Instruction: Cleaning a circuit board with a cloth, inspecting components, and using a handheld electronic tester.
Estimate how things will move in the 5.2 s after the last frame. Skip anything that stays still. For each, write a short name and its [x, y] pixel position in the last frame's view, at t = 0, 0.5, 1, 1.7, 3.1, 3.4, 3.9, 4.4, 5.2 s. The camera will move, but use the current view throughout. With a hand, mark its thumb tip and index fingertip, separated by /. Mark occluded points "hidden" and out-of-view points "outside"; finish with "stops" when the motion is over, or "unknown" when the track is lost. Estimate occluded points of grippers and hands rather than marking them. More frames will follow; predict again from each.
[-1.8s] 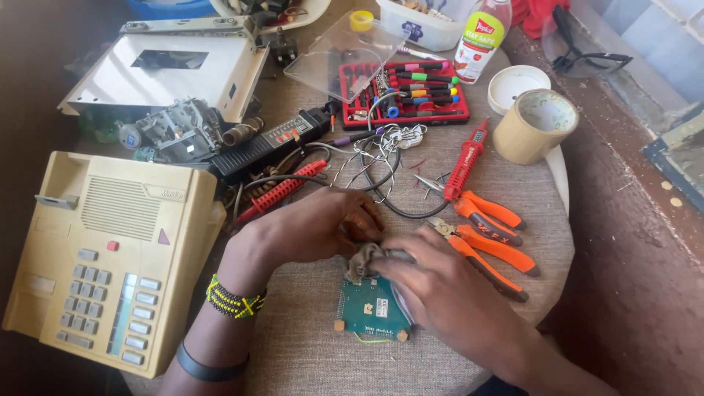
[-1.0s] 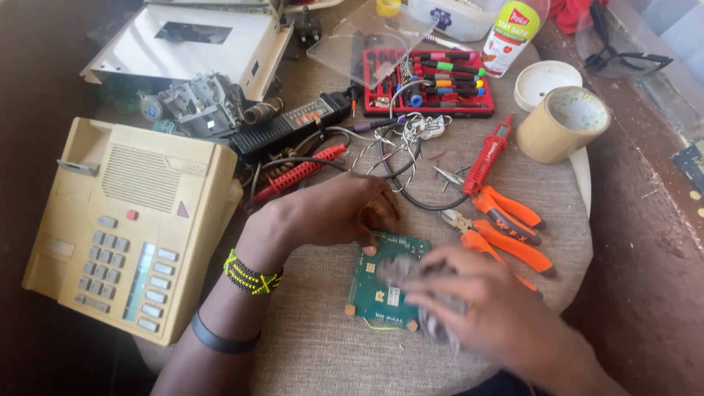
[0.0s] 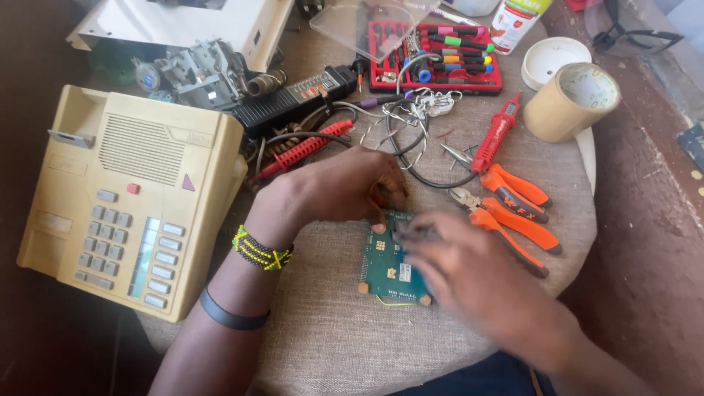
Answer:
grey cloth: [416, 236] [391, 228] [387, 259] [392, 252] [458, 221] [452, 230] [450, 238] [446, 240] [463, 229]
left hand: [375, 221]/[393, 216] [372, 205]/[402, 209] [371, 206]/[397, 212] [378, 208]/[396, 217] [371, 220]/[403, 213] [373, 219]/[420, 220] [378, 229]/[418, 225] [376, 225]/[417, 222] [388, 225]/[415, 218]
right hand: [409, 268]/[401, 244] [396, 258]/[371, 244] [375, 268]/[360, 259] [411, 267]/[387, 241] [445, 248]/[431, 217] [446, 256]/[431, 246] [432, 257]/[426, 238] [425, 253]/[418, 237] [445, 233]/[437, 217]

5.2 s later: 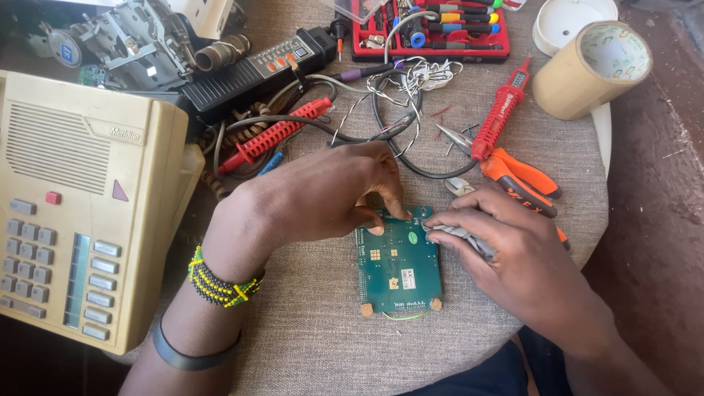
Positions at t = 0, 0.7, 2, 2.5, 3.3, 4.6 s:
grey cloth: [460, 235] [464, 230] [428, 220] [417, 226] [405, 210] [382, 254]
left hand: [372, 226]/[404, 219] [372, 229]/[405, 216] [367, 225]/[383, 207] [364, 225]/[369, 218] [353, 201]/[373, 215] [347, 192]/[371, 210]
right hand: [438, 240]/[429, 221] [434, 231]/[432, 218] [405, 222]/[405, 207] [393, 229]/[392, 219] [397, 229]/[370, 215] [362, 263]/[354, 238]

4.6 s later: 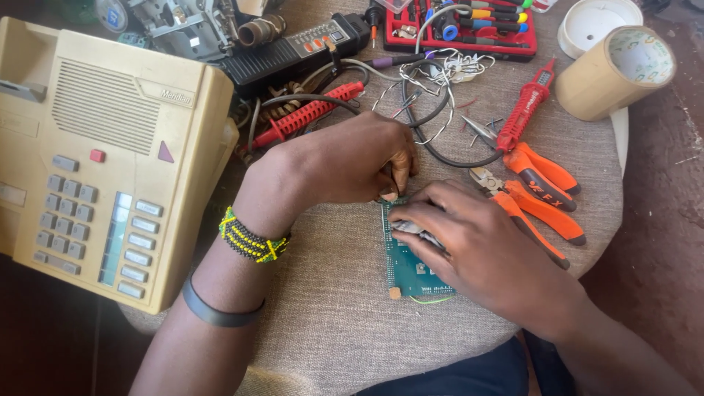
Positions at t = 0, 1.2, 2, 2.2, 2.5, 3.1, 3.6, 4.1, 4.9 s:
green circuit board: [416, 259] [416, 259] [416, 259] [416, 259] [416, 259] [416, 259] [416, 259] [429, 256] [364, 102]
grey cloth: [416, 231] [432, 267] [452, 259] [473, 257] [484, 260] [486, 266] [472, 239] [474, 250] [535, 258]
left hand: [376, 174]/[398, 193] [388, 196]/[400, 194] [391, 199]/[399, 195] [395, 201]/[402, 194] [396, 203]/[402, 198] [398, 201]/[408, 196] [423, 214]/[429, 191] [416, 236]/[432, 197] [359, 79]/[422, 60]
right hand: [395, 238]/[389, 214] [419, 288]/[410, 267] [442, 276]/[427, 266] [463, 278]/[451, 261] [468, 281]/[460, 264] [465, 277]/[456, 262] [453, 246]/[444, 230] [457, 257]/[443, 243] [522, 261]/[523, 245]

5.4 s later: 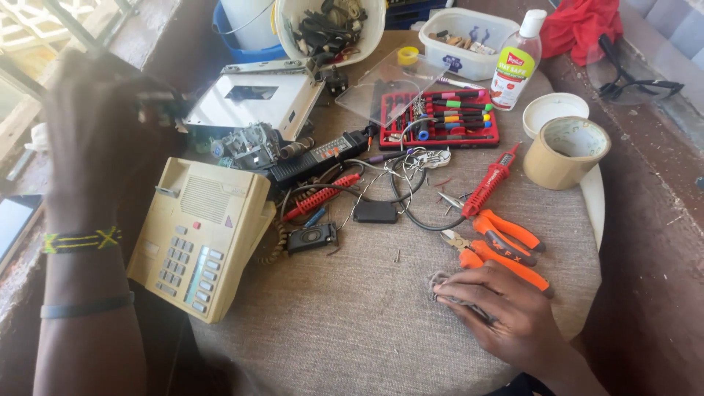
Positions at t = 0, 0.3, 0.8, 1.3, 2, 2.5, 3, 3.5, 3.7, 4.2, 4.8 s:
green circuit board: [160, 108] [184, 131] [187, 151] stops
grey cloth: [453, 295] [450, 290] [451, 293] [449, 291] [449, 282] stops
small metal mechanical part with lever: hidden hidden hidden hidden [302, 123] [308, 123] [307, 125] [328, 115] [347, 105] [377, 147] [404, 241]
left hand: [183, 107]/[169, 91] [182, 132]/[194, 138] [184, 159]/[202, 152] [304, 142]/[319, 154] [302, 137]/[318, 119] [301, 122]/[301, 113] [308, 126]/[309, 118] [327, 125]/[339, 110] [349, 99]/[345, 96] [365, 156]/[382, 138] [412, 267]/[402, 249]
right hand: [444, 301]/[438, 290] [444, 301]/[436, 290] [442, 304]/[436, 293] [443, 303]/[436, 292] [447, 298]/[437, 289] [448, 291]/[440, 283] [450, 289]/[440, 284] [450, 290]/[442, 285] [449, 290]/[441, 285] [444, 295]/[436, 289] [433, 274]/[429, 265]

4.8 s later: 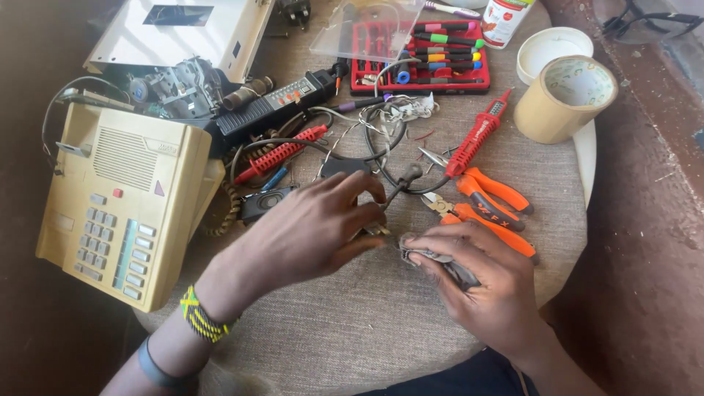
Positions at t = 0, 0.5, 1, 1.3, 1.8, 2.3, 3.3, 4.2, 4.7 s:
grey cloth: [435, 259] [428, 238] [421, 238] [419, 243] [423, 260] [407, 266] [417, 244] [413, 255] [410, 247]
small metal mechanical part with lever: [382, 215] [387, 208] [390, 177] [388, 181] [393, 199] [391, 213] [390, 187] [402, 199] [407, 186]
left hand: [390, 246]/[378, 222] [414, 188]/[386, 161] [399, 179]/[411, 129] [412, 176]/[395, 166] [412, 201]/[402, 188] [409, 228]/[409, 206] [418, 187]/[388, 167] [420, 208]/[394, 196] [413, 196]/[375, 215]
right hand: [415, 253]/[411, 243] [439, 220]/[428, 210] [416, 224]/[410, 215] [411, 231]/[403, 225] [399, 250]/[399, 240] [384, 259]/[383, 246] [392, 230]/[394, 217] [377, 258]/[425, 237] [381, 236]/[420, 238]

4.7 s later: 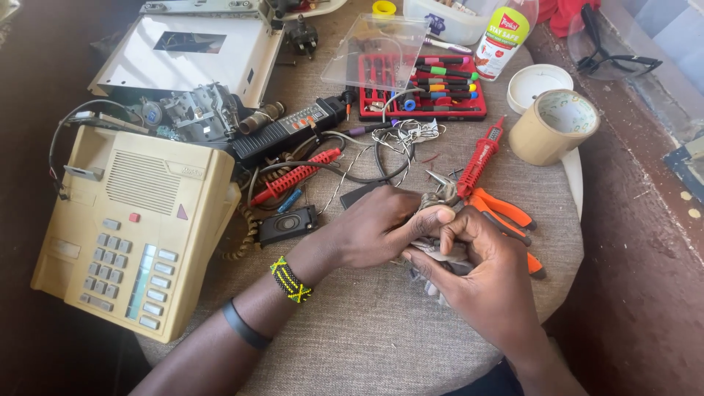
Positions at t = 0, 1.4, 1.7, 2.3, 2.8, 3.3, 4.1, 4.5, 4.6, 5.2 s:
grey cloth: [440, 264] [422, 257] [418, 255] [407, 251] [431, 240] [432, 235] [426, 227] stops
small metal mechanical part with lever: [438, 207] [424, 201] [416, 200] [407, 177] [397, 204] [409, 206] [398, 196] stops
left hand: [446, 216]/[402, 235] [404, 164]/[398, 199] [398, 163]/[394, 189] [366, 137]/[375, 179] [398, 151]/[410, 167] [400, 156]/[425, 187] [380, 146]/[402, 185] [386, 150]/[407, 185] [386, 150]/[408, 181] [386, 152]/[402, 187]
right hand: [409, 255]/[450, 256] [404, 221]/[434, 243] [403, 222]/[428, 235] [388, 238]/[403, 253] [421, 210]/[424, 192] [431, 215]/[436, 196] [416, 210]/[424, 199] [419, 206]/[428, 197] [422, 207]/[430, 198] [423, 201]/[430, 195]

